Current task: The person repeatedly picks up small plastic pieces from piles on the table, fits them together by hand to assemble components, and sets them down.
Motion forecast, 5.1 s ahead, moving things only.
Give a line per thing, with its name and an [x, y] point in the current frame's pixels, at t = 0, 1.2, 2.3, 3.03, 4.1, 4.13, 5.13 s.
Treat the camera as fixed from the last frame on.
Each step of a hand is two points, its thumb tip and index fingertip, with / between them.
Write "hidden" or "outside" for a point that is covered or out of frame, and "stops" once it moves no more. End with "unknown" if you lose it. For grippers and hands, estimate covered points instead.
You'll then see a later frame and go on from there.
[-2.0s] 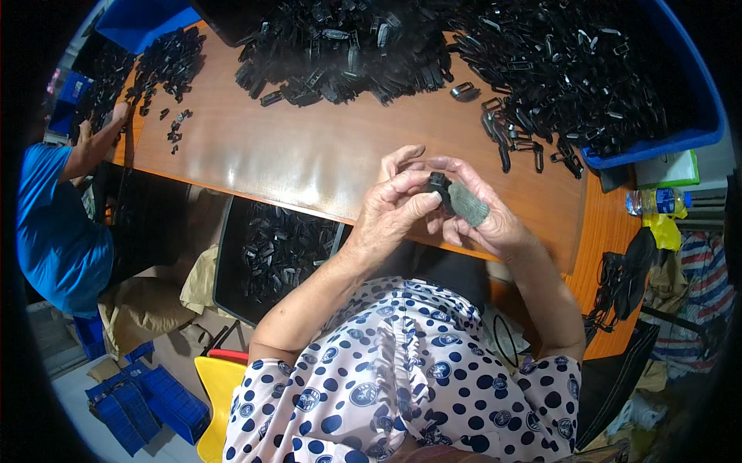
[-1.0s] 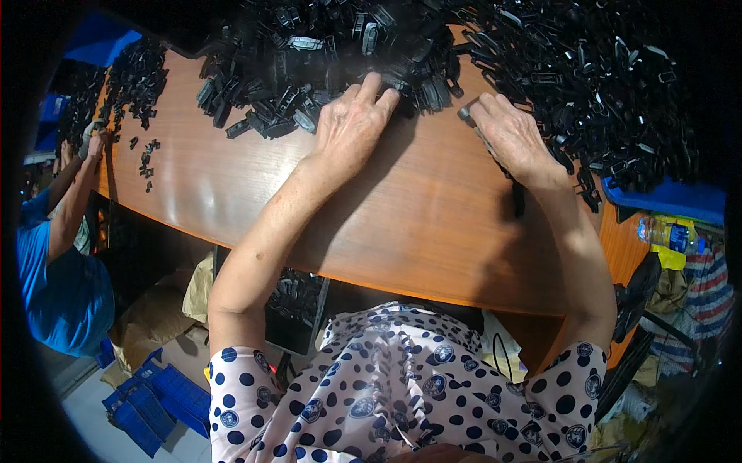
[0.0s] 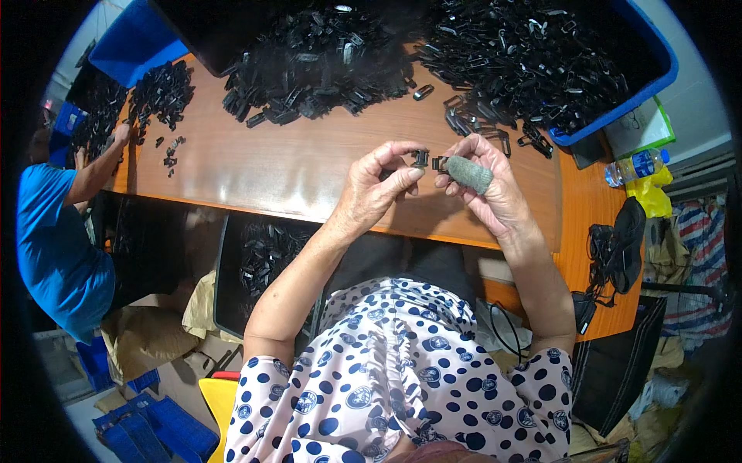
black plastic clip body: [419, 159] [402, 157] hidden hidden hidden hidden hidden
black plastic loop: [442, 164] [410, 166] hidden hidden hidden hidden hidden
black plastic clip body: hidden hidden hidden [402, 172] [401, 205] [400, 203] hidden
black plastic loop: [423, 91] [423, 91] [422, 100] [422, 169] [415, 203] [413, 201] hidden
left hand: [419, 173]/[422, 152] [401, 163]/[405, 152] [318, 107]/[319, 99] [407, 185]/[401, 165] [406, 215]/[403, 205] [405, 211]/[403, 201] [282, 192]/[275, 179]
right hand: [460, 164]/[459, 151] [412, 157]/[400, 149] [435, 100]/[424, 91] [436, 166]/[433, 155] [415, 206]/[419, 204] [415, 203]/[413, 200] [482, 144]/[488, 144]

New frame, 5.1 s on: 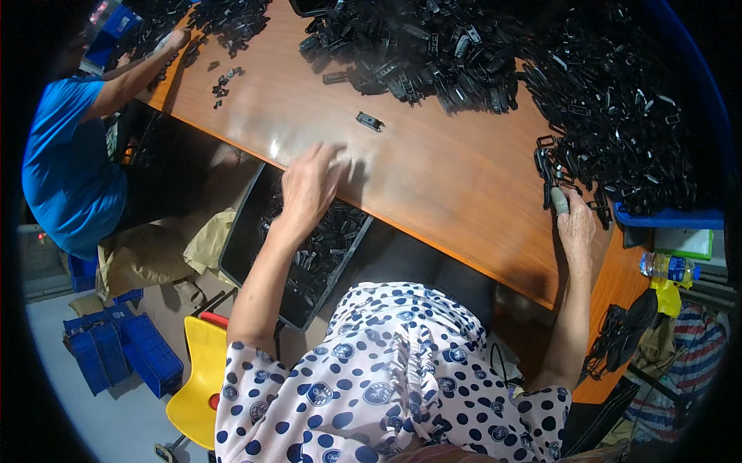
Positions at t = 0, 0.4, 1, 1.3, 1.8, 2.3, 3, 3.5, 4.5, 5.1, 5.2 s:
black plastic clip body: [370, 122] [395, 141] [479, 222] [485, 223] [475, 250] [475, 237] [440, 168] [463, 164] [452, 167] [455, 161] [459, 167]
black plastic loop: hidden hidden [498, 229] [502, 233] [481, 250] [481, 245] [444, 173] [467, 166] [454, 168] stops
black plastic loop: hidden [507, 171] [473, 202] stops
left hand: [344, 169]/[340, 152] [377, 149]/[380, 140] [473, 233]/[477, 216] [480, 233]/[489, 212] [465, 255]/[474, 239] [472, 247]/[474, 233] [446, 170]/[455, 171] [453, 174]/[452, 160] [449, 176]/[443, 162] [447, 169]/[437, 162] [438, 166]/[431, 160]
right hand: [557, 194]/[560, 193] [528, 199]/[527, 183] [508, 235]/[505, 224] [511, 242]/[509, 230] [490, 255]/[492, 247] [485, 244]/[468, 220] [448, 185]/[451, 155] [469, 128]/[466, 111] [451, 130]/[442, 103] [455, 120]/[452, 111] [467, 121]/[462, 110]

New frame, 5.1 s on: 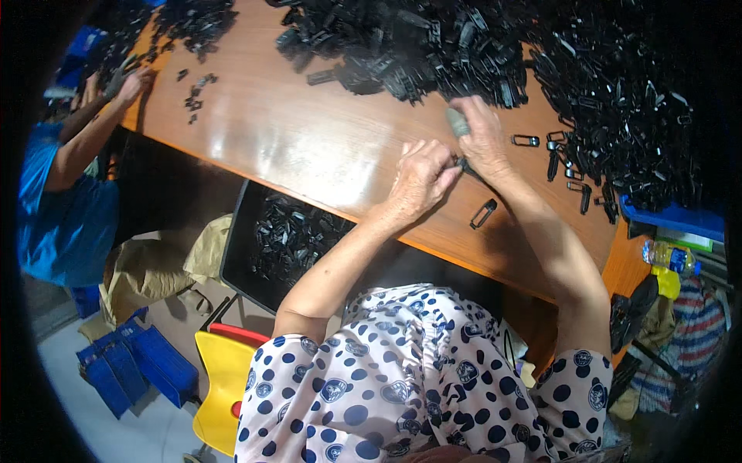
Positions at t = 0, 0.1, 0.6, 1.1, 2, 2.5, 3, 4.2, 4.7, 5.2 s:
black plastic loop: [483, 213] [483, 213] [483, 213] [484, 201] [494, 225] [518, 269] [493, 271] hidden hidden hidden
black plastic clip body: hidden hidden hidden hidden [461, 199] [489, 249] [477, 263] hidden hidden hidden
black plastic loop: [525, 140] [525, 140] [525, 140] [525, 140] [525, 140] [525, 140] [525, 140] [519, 138] [533, 139] [517, 214]
black plastic clip body: hidden hidden hidden hidden hidden hidden hidden hidden [413, 100] [482, 191]
left hand: [454, 174]/[443, 167] [444, 172]/[436, 165] [459, 176]/[454, 163] [315, 164]/[309, 148] [467, 223]/[467, 190] [486, 259]/[494, 241] [467, 269]/[480, 257] [403, 112]/[401, 107] [397, 100]/[404, 85] [480, 211]/[482, 187]
right hand: [459, 116]/[455, 105] [475, 119]/[468, 106] [497, 210]/[487, 190] [487, 211]/[481, 195] [499, 229]/[492, 212] [522, 266]/[515, 248] [495, 271]/[496, 264] [516, 153]/[523, 127] [535, 150]/[531, 122] [526, 218]/[514, 198]

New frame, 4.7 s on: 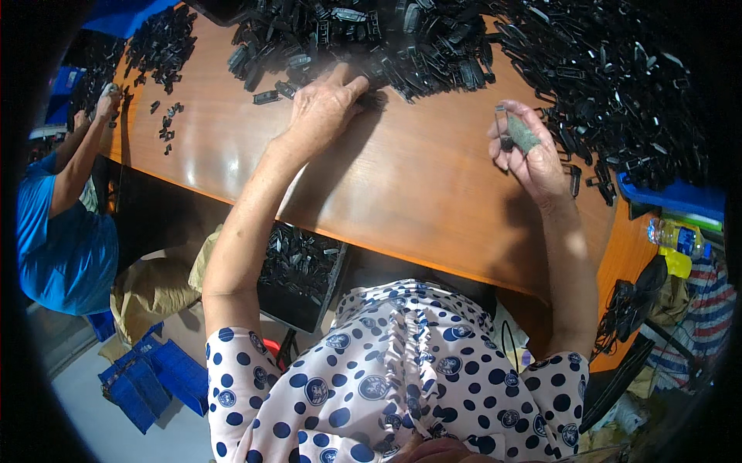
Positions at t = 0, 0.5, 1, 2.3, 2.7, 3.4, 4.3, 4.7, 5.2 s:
black plastic loop: [504, 125] [482, 220] [492, 277] [461, 201] hidden hidden hidden hidden hidden
black plastic clip body: [371, 100] [441, 192] [468, 245] [454, 194] hidden hidden hidden hidden hidden
black plastic clip body: hidden [331, 105] [331, 105] [331, 105] [334, 104] [429, 226] [465, 299] [466, 270] [419, 238]
black plastic loop: hidden hidden hidden hidden [532, 132] [477, 242] [474, 290] [475, 273] [437, 243]
left hand: [355, 103]/[359, 86] [440, 213]/[443, 186] [464, 260]/[472, 235] [448, 201]/[455, 189] [330, 123]/[337, 101] [438, 234]/[438, 208] [462, 298]/[462, 284] [464, 275]/[466, 256] [428, 249]/[427, 229]
right hand: [507, 138]/[501, 106] [492, 218]/[479, 196] [494, 277]/[488, 251] [464, 205]/[446, 167] [536, 160]/[521, 135] [492, 250]/[486, 224] [477, 295]/[477, 274] [478, 296]/[470, 208] [416, 233]/[415, 184]

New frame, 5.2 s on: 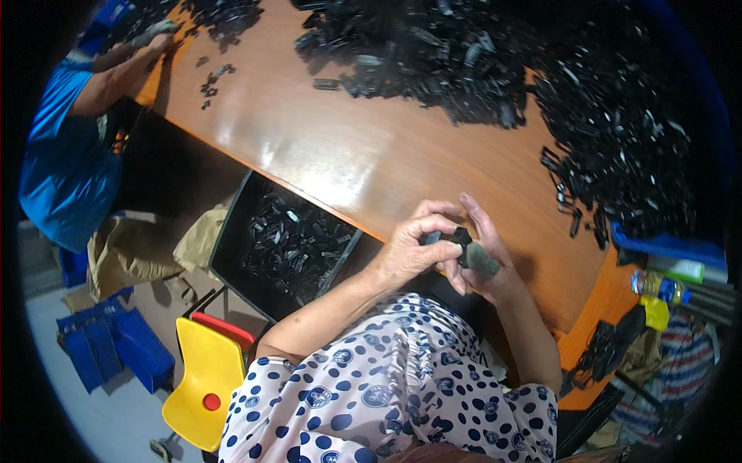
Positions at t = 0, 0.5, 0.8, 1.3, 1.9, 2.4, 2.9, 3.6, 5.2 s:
black plastic clip body: [327, 84] [327, 84] [318, 84] [409, 175] [509, 270] [508, 285] [498, 283] [485, 180] hidden
black plastic loop: hidden hidden hidden [555, 165] [534, 286] [523, 294] [502, 284] [486, 182] hidden
left hand: [457, 250]/[457, 234] [321, 227]/[311, 206] [311, 92]/[315, 75] [413, 187]/[416, 164] [500, 271]/[534, 253] [490, 286]/[522, 266] [494, 296]/[496, 282] [496, 193]/[497, 186] [512, 262]/[515, 247]
right hand: [452, 233]/[449, 195] [532, 197]/[537, 181] [545, 183]/[553, 169] [551, 181]/[551, 170] [537, 296]/[542, 275] [525, 306]/[527, 287] [509, 285]/[504, 275] [521, 252]/[528, 209] [555, 265]/[556, 231]

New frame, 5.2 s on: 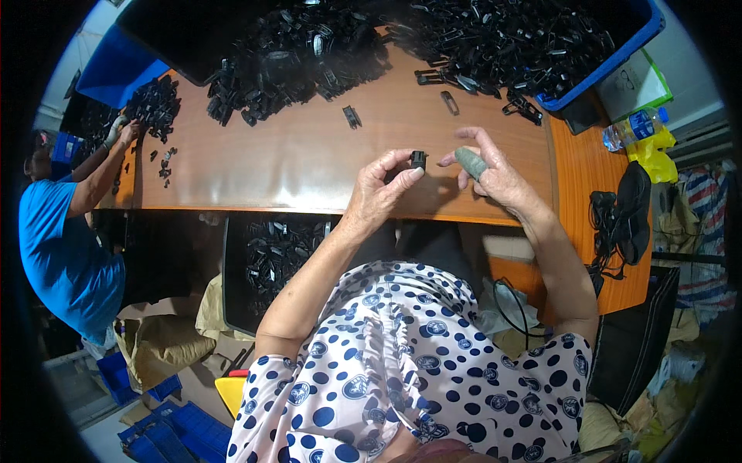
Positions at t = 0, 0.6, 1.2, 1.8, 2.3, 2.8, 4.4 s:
black plastic clip body: [417, 161] [432, 187] [419, 188] [409, 156] hidden hidden hidden
black plastic loop: hidden [448, 188] [431, 187] [417, 168] hidden hidden hidden
black plastic clip body: [351, 117] [351, 117] [351, 117] [351, 117] [352, 120] [380, 139] [386, 194]
black plastic loop: [450, 103] [450, 103] [450, 103] [450, 103] [447, 100] [435, 137] [399, 193]
left hand: [418, 172]/[419, 160] [429, 198]/[431, 178] [419, 197]/[420, 180] [407, 162]/[416, 159] [342, 127]/[344, 115] [365, 149]/[377, 134] [381, 202]/[380, 188]
right hand: [465, 151]/[457, 128] [453, 190]/[445, 170] [449, 203]/[432, 175] [414, 149]/[393, 136] [448, 114]/[453, 97] [438, 122]/[437, 119] [404, 190]/[409, 184]

